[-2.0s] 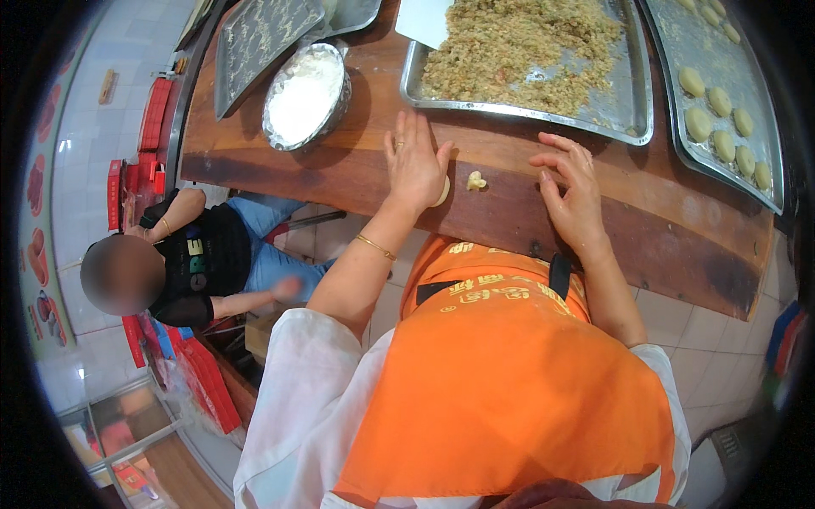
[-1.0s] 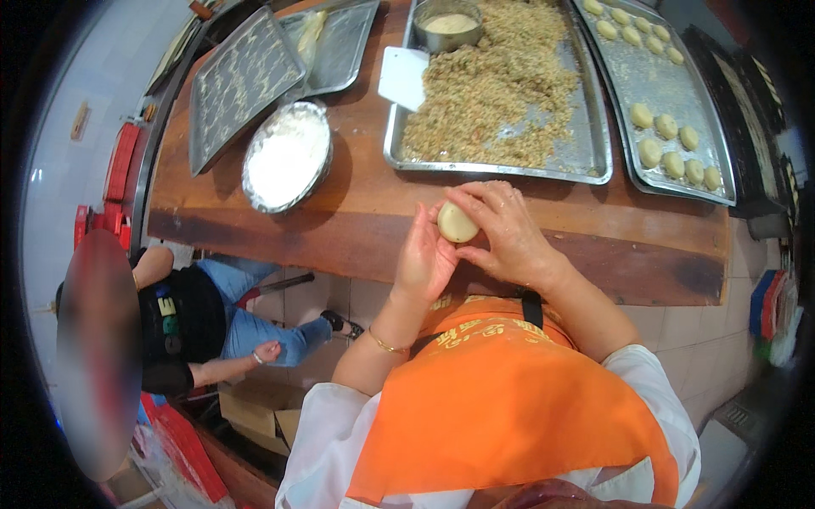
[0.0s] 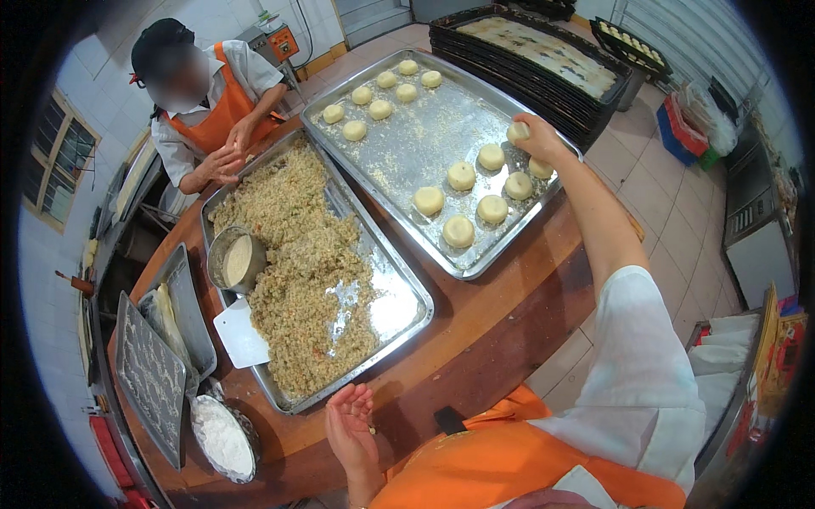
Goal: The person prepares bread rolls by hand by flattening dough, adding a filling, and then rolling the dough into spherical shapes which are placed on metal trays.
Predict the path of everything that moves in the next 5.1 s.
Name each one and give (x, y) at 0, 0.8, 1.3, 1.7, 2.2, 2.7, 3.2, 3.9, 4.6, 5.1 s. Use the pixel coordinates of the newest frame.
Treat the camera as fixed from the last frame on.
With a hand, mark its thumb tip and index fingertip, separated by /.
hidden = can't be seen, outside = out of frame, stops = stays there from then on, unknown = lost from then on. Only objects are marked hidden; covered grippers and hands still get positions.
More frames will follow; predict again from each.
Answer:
long dough log: (169, 321) (169, 321) (169, 321) (169, 321) (169, 321) (169, 321) (169, 321) (168, 324) (169, 317) (109, 289)
clear plastic sheet: (163, 328) (163, 328) (163, 328) (163, 328) (163, 328) (156, 345) (159, 334) (158, 340) (168, 353) (168, 353)
left hand: (327, 404)/(348, 388) (389, 292)/(371, 274) (254, 315)/(245, 308) (196, 365)/(194, 364) (176, 400)/(178, 398) (181, 367)/(175, 362) (186, 365)/(184, 364) (191, 366)/(194, 363) (185, 344)/(181, 347) (72, 288)/(72, 284)
right hand: (518, 142)/(515, 118) (338, 239)/(313, 247) (324, 347)/(298, 316) (436, 301)/(421, 288) (407, 303)/(396, 298) (399, 311)/(393, 309) (412, 311)/(410, 312) (418, 315)/(411, 318) (419, 319)/(413, 322) (359, 347)/(346, 338)

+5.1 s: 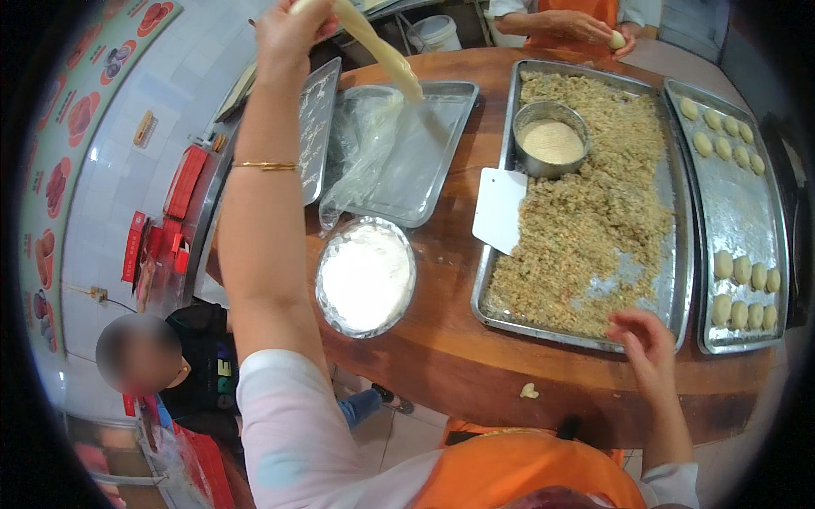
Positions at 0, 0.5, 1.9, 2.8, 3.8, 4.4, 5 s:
long dough log: (372, 41) (493, 397) (490, 402) (490, 402) (506, 398) (481, 393) (469, 375)
small dough scrap: (528, 391) (528, 391) (529, 383) (573, 361) (601, 357) stops
left hand: (315, 5)/(314, 4) (170, 255)/(179, 219) (522, 375)/(520, 363) (568, 364)/(576, 349) (577, 412)/(579, 402) (557, 414)/(574, 385) (545, 378)/(552, 345)
right hand: (623, 333)/(617, 314) (655, 355)/(658, 313) (616, 386)/(619, 378) (609, 380)/(609, 373) (608, 414)/(615, 402) (575, 420)/(591, 387) (583, 395)/(590, 361)

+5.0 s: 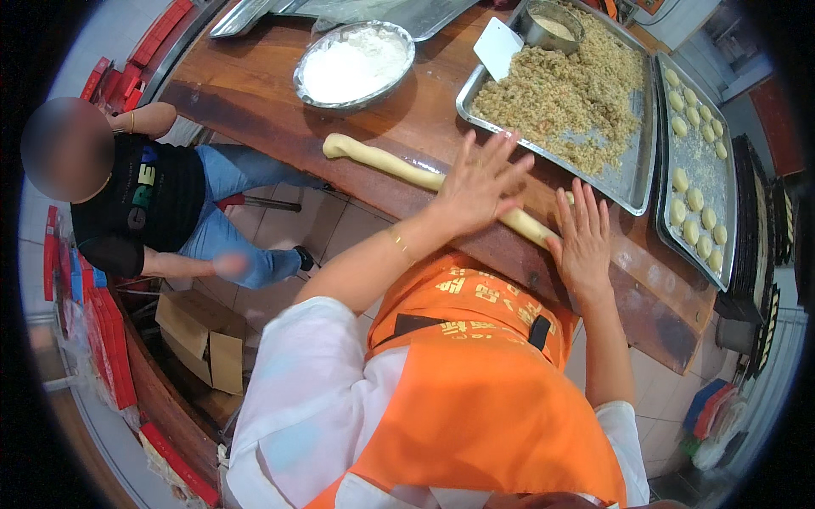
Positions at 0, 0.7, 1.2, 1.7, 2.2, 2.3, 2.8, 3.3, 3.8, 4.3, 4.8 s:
long dough log: (436, 183) (459, 214) (474, 201) (489, 204) (495, 214) (492, 219) (498, 216) (488, 216) (488, 213) (488, 213) (495, 211)
palm-sized dough piece: hidden hidden hidden hidden hidden hidden hidden (584, 299) (592, 245) (590, 250) (574, 243)
left hand: (512, 210)/(528, 167) (428, 213)/(448, 178) (490, 224)/(503, 188) (560, 265)/(568, 253) (502, 236)/(503, 219) (504, 244)/(509, 225) (565, 282)/(565, 273) (565, 288)/(564, 284) (560, 205)/(573, 200) (587, 254)/(596, 249) (552, 252)/(561, 248)
right hand: (547, 241)/(563, 194) (512, 277)/(518, 227) (560, 267)/(578, 240) (577, 265)/(583, 253) (590, 279)/(589, 262) (578, 284)/(583, 265) (581, 288)/(595, 260) (588, 296)/(589, 291) (601, 252)/(599, 237) (595, 248)/(598, 246) (563, 287)/(575, 280)

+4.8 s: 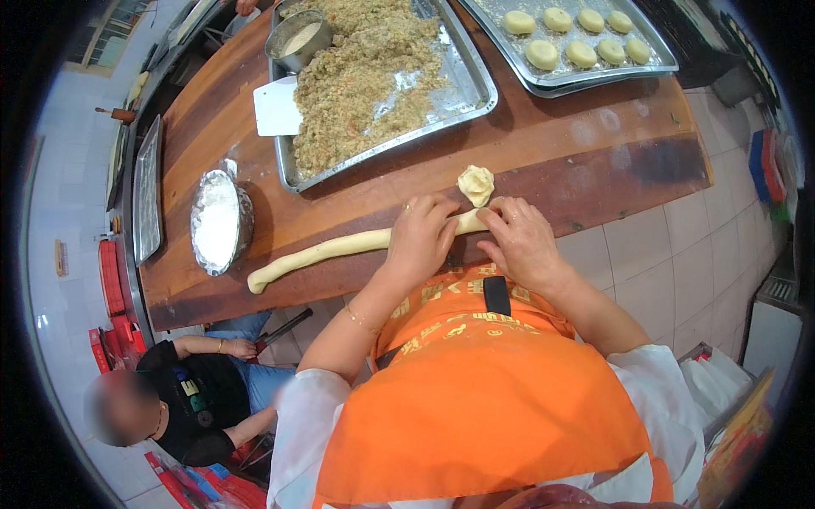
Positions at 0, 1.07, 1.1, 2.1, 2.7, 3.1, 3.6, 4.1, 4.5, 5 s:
long dough log: (369, 239) (374, 240) (374, 240) (348, 241) stops
palm-sized dough piece: (476, 185) (476, 185) (476, 185) (471, 185) (470, 195) (469, 202) (472, 201) (475, 200) (457, 177) (480, 196)
left hand: (450, 219)/(456, 209) (483, 227)/(482, 219) (483, 226)/(482, 221) (448, 183)/(464, 167) (526, 207)/(552, 162) (535, 167)/(545, 115) (528, 200)/(539, 147) (536, 154)/(542, 107) (536, 203)/(547, 152) (472, 190)/(477, 173)
right hand: (490, 237)/(492, 225) (494, 233)/(494, 217) (495, 232)/(495, 218) (471, 175)/(467, 162) (594, 176)/(590, 161) (602, 146)/(599, 128) (596, 158)/(592, 142) (590, 154)/(586, 135) (584, 162)/(580, 145) (454, 101)/(453, 83)

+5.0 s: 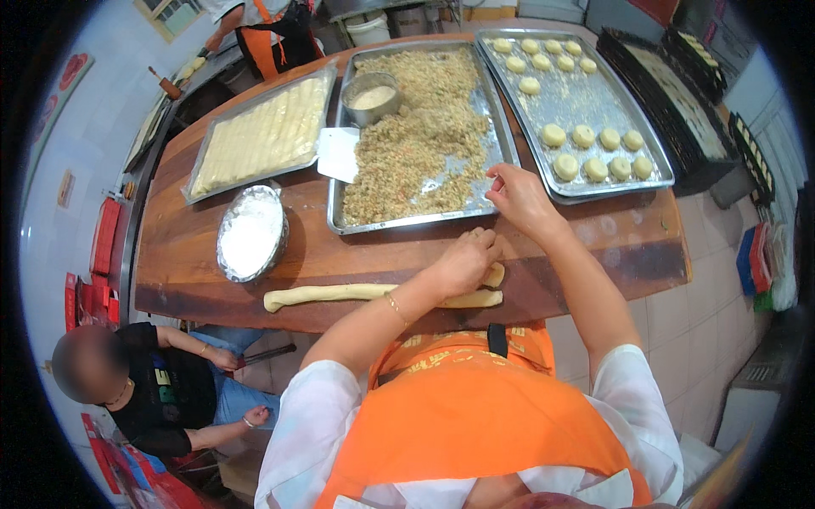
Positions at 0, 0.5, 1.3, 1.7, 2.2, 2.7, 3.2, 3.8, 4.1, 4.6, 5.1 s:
palm-sized dough piece: (492, 274) (410, 268) (407, 255) (421, 245) (427, 237) (428, 224) (435, 227) (428, 187) (424, 169) (422, 165) (430, 180)
left hand: (489, 267)/(495, 255) (400, 273)/(414, 248) (400, 253)/(414, 241) (413, 240)/(421, 225) (421, 231)/(427, 220) (421, 219)/(428, 209) (425, 217)/(436, 208) (420, 154)/(432, 149) (428, 157)/(437, 157) (388, 152)/(416, 149) (397, 159)/(412, 162)
right hand: (491, 193)/(494, 178) (413, 160)/(421, 139) (421, 140)/(423, 151) (440, 116)/(441, 137) (455, 116)/(445, 128) (465, 115)/(462, 135) (467, 119)/(456, 132) (426, 169)/(415, 148) (438, 173)/(430, 158) (430, 163)/(429, 153) (417, 176)/(412, 142)

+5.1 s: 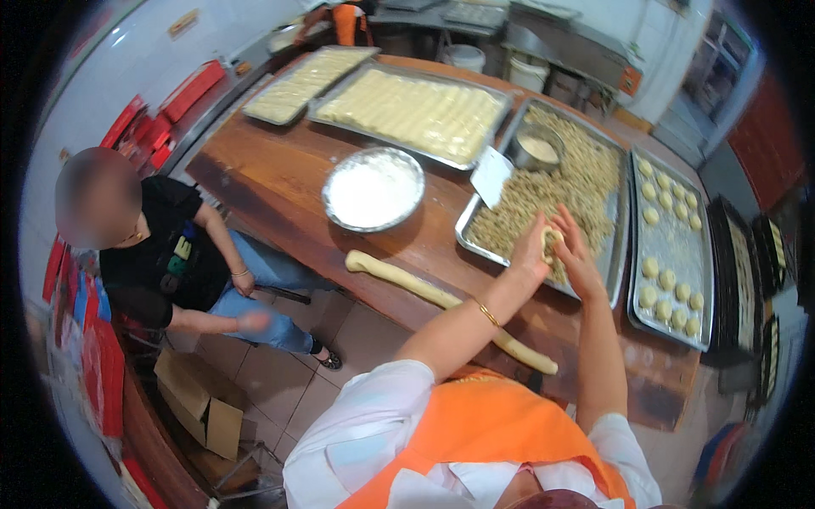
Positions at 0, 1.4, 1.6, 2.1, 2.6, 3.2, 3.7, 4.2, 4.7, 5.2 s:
palm-sized dough piece: (551, 246) (532, 251) (539, 249) (545, 248) (562, 254) (566, 265) (567, 268) (569, 266) (565, 276) (565, 274)
left hand: (535, 212)/(545, 222) (528, 225)/(534, 230) (538, 220)/(546, 227) (531, 224)/(554, 230) (549, 236)/(566, 240) (551, 236)/(569, 248) (550, 241)/(573, 250) (553, 251)/(572, 267) (551, 261)/(565, 277) (560, 267)/(572, 268)
right hand: (553, 239)/(561, 209) (530, 249)/(529, 224) (543, 247)/(540, 220) (530, 258)/(537, 222) (555, 245)/(559, 209) (559, 248)/(542, 245) (577, 245)/(546, 244) (596, 243)/(553, 237) (591, 245)/(540, 253) (581, 248)/(548, 257)

